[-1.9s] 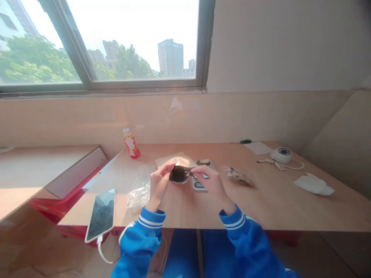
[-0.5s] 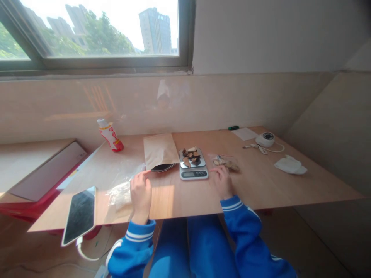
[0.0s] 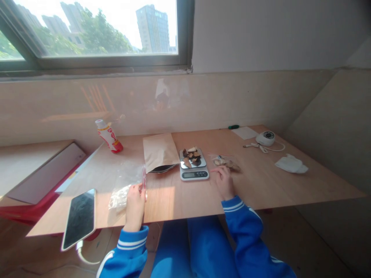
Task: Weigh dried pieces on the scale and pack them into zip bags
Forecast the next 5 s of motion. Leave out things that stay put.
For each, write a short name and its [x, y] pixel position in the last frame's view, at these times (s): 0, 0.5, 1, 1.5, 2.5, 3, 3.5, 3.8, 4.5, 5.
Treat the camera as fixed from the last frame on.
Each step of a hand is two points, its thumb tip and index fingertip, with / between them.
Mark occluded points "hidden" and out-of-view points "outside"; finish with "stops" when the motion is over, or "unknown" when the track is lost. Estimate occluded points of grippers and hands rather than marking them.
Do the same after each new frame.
clear zip bag with red seal: [132, 188] [136, 185] [163, 163] [179, 179] [175, 176] [176, 175] [173, 173] [172, 172] [170, 177] [174, 175]
left hand: [143, 188]/[145, 186] [136, 185]/[137, 184] [174, 189]/[173, 174] [164, 181]/[163, 176] [164, 176]/[163, 175] [164, 176]/[165, 174] unknown
right hand: [219, 172]/[211, 173] [171, 185]/[166, 183] [179, 176]/[172, 179] [194, 172]/[188, 178] [193, 163]/[192, 162] [196, 161]/[194, 161] [180, 168]/[174, 160] [176, 175]/[171, 159] [189, 156]/[187, 151] [197, 155]/[191, 151]

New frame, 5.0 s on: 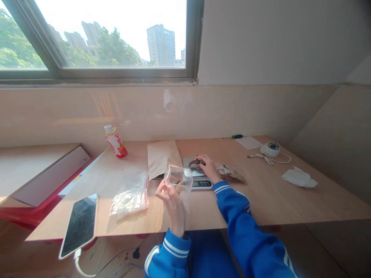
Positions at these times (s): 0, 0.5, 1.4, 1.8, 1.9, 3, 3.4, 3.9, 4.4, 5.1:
clear zip bag with red seal: [179, 182] [184, 175] [181, 178] [179, 192] [180, 191] [194, 200] [200, 196] [194, 201] [201, 217] [198, 205]
bunch of dried brown pieces: [196, 164] [189, 161] [183, 176] [184, 200] [186, 200] [193, 209] [198, 207] [190, 211] [197, 227] [193, 213]
left hand: [168, 186]/[165, 183] [175, 176]/[173, 172] [165, 176]/[165, 173] [167, 185]/[172, 178] [162, 186]/[170, 179] [167, 185]/[173, 186] [177, 184]/[182, 184] [170, 190]/[171, 191] [177, 203]/[177, 201] [177, 193]/[179, 195]
right hand: [201, 163]/[195, 159] [193, 161]/[186, 159] [187, 168]/[181, 159] [187, 178]/[183, 173] [191, 176]/[192, 177] [219, 180]/[214, 183] [223, 180]/[221, 181] [222, 185]/[218, 184] [230, 197]/[227, 198] [216, 193]/[215, 192]

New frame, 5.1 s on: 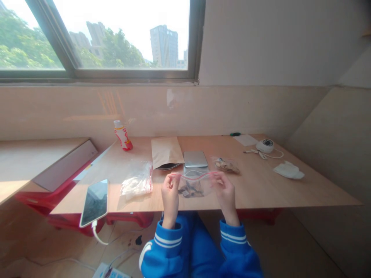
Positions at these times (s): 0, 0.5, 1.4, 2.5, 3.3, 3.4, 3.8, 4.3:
clear zip bag with red seal: [195, 185] [200, 182] [198, 186] [198, 189] [197, 191] [197, 194] [196, 185] [193, 183]
bunch of dried brown pieces: [191, 190] [197, 187] [196, 189] [198, 193] [196, 196] [197, 198] [196, 192] [192, 187]
left hand: [178, 175]/[180, 178] [181, 170]/[185, 172] [186, 179]/[186, 177] [193, 183]/[193, 183] [190, 183]/[190, 183] [192, 184]/[193, 182] [194, 179]/[195, 180] [185, 170]/[189, 174]
right hand: [211, 175]/[210, 176] [220, 173]/[218, 172] [213, 175]/[209, 173] [205, 182]/[202, 178] [203, 180]/[202, 182] [202, 182]/[200, 180] [196, 176]/[195, 178] [203, 171]/[193, 177]

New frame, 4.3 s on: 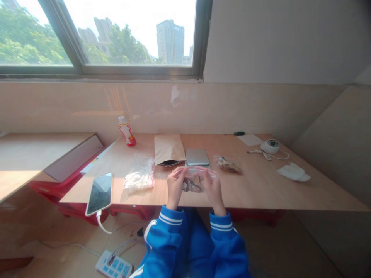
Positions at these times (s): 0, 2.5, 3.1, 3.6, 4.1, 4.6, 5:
clear zip bag with red seal: [194, 180] [229, 166] stops
bunch of dried brown pieces: [192, 185] [228, 170] stops
bunch of dried brown pieces: hidden hidden hidden hidden hidden [179, 154] [203, 151]
left hand: [187, 167]/[190, 172] [163, 151]/[169, 148] [163, 150]/[168, 147] [168, 160]/[172, 155] [166, 156]/[171, 153] [170, 149]/[175, 146] [165, 150]/[168, 146]
right hand: [204, 169]/[194, 174] [172, 158]/[170, 154] [198, 157]/[199, 151] unknown

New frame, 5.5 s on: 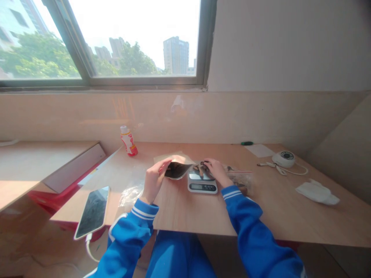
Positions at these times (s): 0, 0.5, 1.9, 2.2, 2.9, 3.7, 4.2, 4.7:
left hand: [167, 167]/[172, 161] [168, 167]/[171, 162] [161, 174]/[165, 168] [159, 174]/[163, 169] [162, 172]/[164, 168] stops

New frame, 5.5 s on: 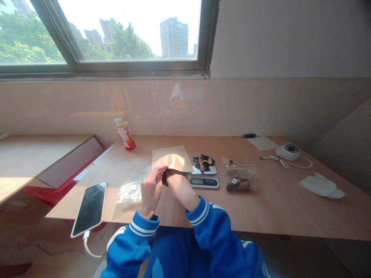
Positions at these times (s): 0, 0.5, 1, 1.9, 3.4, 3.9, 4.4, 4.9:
small dark dried piece: hidden hidden hidden [205, 163] [213, 191] [214, 197] stops
left hand: [161, 175]/[167, 167] [162, 179]/[168, 168] [163, 172]/[168, 165] [158, 160]/[161, 157] [159, 158]/[161, 155] [160, 161]/[162, 157] [162, 164]/[166, 160] [160, 170]/[164, 165]
right hand: [164, 176]/[155, 173] [169, 168]/[163, 167] [175, 177]/[165, 172] [208, 163]/[205, 161] [216, 196]/[212, 197] [218, 201]/[214, 197] [216, 202]/[213, 196] [204, 171]/[202, 161]

